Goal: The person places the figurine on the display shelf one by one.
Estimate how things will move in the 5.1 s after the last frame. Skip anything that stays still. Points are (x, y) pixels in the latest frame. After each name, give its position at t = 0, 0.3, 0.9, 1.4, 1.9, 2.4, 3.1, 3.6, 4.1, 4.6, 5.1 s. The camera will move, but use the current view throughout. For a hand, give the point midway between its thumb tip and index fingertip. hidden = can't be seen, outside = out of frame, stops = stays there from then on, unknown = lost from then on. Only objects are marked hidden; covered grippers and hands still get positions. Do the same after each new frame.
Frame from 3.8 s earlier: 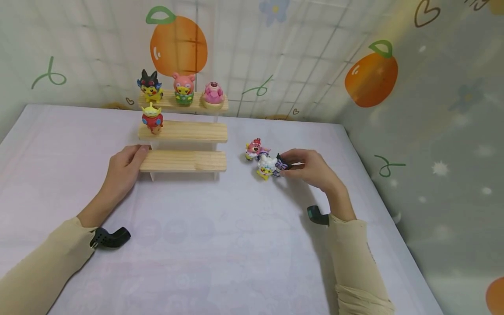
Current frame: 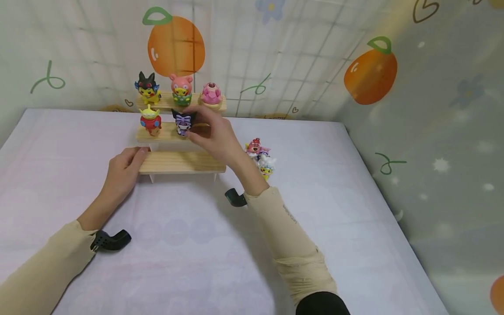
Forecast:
small pink and purple figurine: (264, 151) (264, 151) (264, 151) (264, 151) (264, 151) (264, 151) (264, 150) (264, 151) (267, 150) (272, 144) (276, 135)
right hand: (203, 125) (205, 127) (206, 129) (240, 130) (295, 130) (286, 148) (281, 151) (281, 152) (283, 151) (287, 144) (290, 134)

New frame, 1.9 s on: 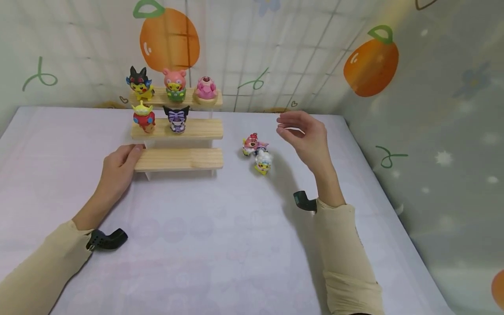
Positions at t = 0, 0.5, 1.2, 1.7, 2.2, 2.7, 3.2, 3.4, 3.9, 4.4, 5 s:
small pink and purple figurine: (261, 147) (261, 147) (261, 146) (262, 146) (265, 146) (270, 140) (274, 130) (262, 125) (222, 123) (209, 123) (209, 122)
right hand: (293, 125) (285, 144) (279, 147) (280, 148) (281, 146) (286, 139) (288, 129) (276, 126) (239, 121) (225, 122) (226, 123)

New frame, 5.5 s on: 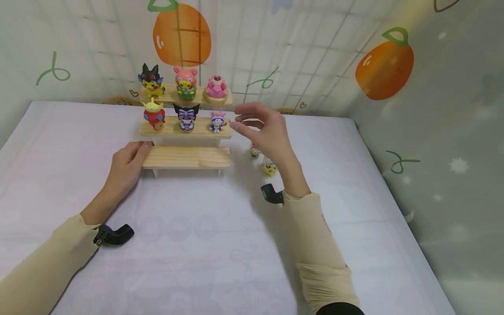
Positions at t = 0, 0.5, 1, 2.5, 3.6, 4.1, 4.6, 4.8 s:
white-hooded yellow Pikachu figurine: (269, 168) (269, 168) (272, 164) (280, 151) (213, 143) (190, 148) (187, 150) (186, 151)
right hand: (252, 119) (301, 128) (290, 159) (294, 151) (230, 146) (209, 151) stops

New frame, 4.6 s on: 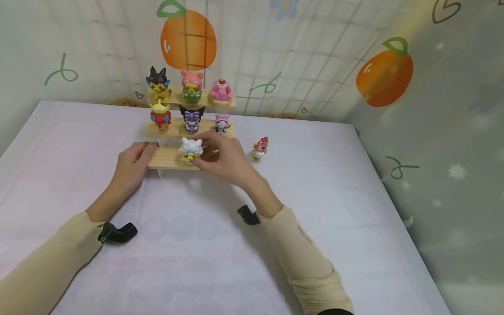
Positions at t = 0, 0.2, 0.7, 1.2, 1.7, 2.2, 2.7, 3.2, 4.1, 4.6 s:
pink bear figurine with red hat: (260, 148) (260, 148) (260, 148) (260, 148) (260, 148) (260, 148) (260, 148) (260, 148) (254, 140) (229, 149)
right hand: (211, 153) (213, 156) (213, 156) (214, 156) (243, 151) (289, 133) (274, 147) (274, 151) (266, 144) (244, 153)

